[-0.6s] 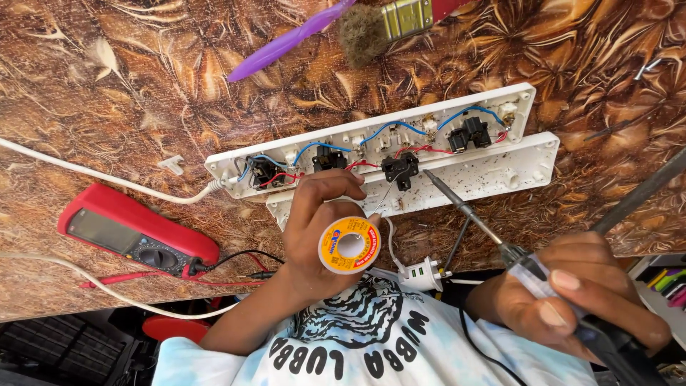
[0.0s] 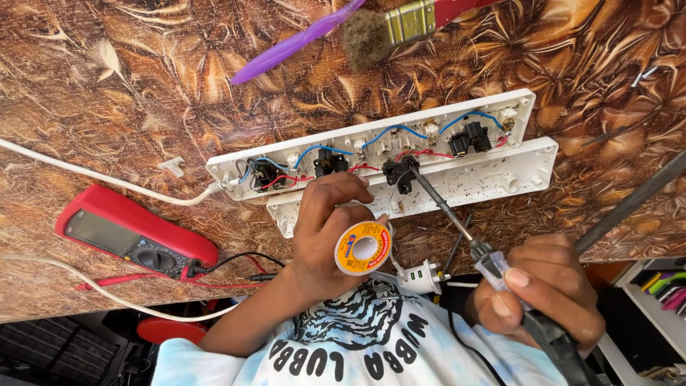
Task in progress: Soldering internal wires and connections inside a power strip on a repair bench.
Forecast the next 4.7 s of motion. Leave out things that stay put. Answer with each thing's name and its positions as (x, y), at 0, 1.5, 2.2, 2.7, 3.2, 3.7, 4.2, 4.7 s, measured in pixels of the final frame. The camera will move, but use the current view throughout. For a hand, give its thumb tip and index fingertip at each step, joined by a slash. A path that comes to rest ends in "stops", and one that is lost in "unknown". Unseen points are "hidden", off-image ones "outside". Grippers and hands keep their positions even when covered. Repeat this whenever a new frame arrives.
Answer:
soldering iron with black handle: (496, 272) (485, 270) (484, 270) (483, 269) (484, 270) (482, 270) (484, 274) (503, 275)
right hand: (508, 290)/(525, 285) (489, 288)/(502, 280) (487, 290)/(502, 280) (487, 290)/(502, 280) (486, 288)/(499, 276) (486, 288)/(501, 281) (489, 291)/(505, 284) (524, 310)/(536, 290)

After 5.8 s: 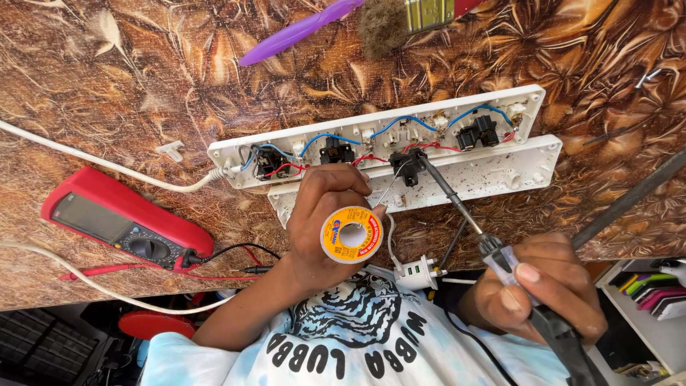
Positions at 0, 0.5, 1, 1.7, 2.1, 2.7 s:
soldering iron with black handle: (504, 266) (495, 261) (495, 263) (518, 282) (621, 307) (664, 277)
solder wire spool with yellow label: (352, 235) (350, 234) (350, 234) (347, 235) (340, 255) hidden
left hand: (380, 209)/(365, 208) (378, 211)/(363, 209) (378, 210)/(362, 208) (376, 210)/(361, 209) (381, 244)/(359, 227) (408, 346)/(423, 314)
right hand: (522, 297)/(531, 281) (512, 285)/(520, 272) (513, 290)/(521, 276) (547, 318)/(555, 296) (620, 347)/(638, 322) (636, 326)/(650, 292)

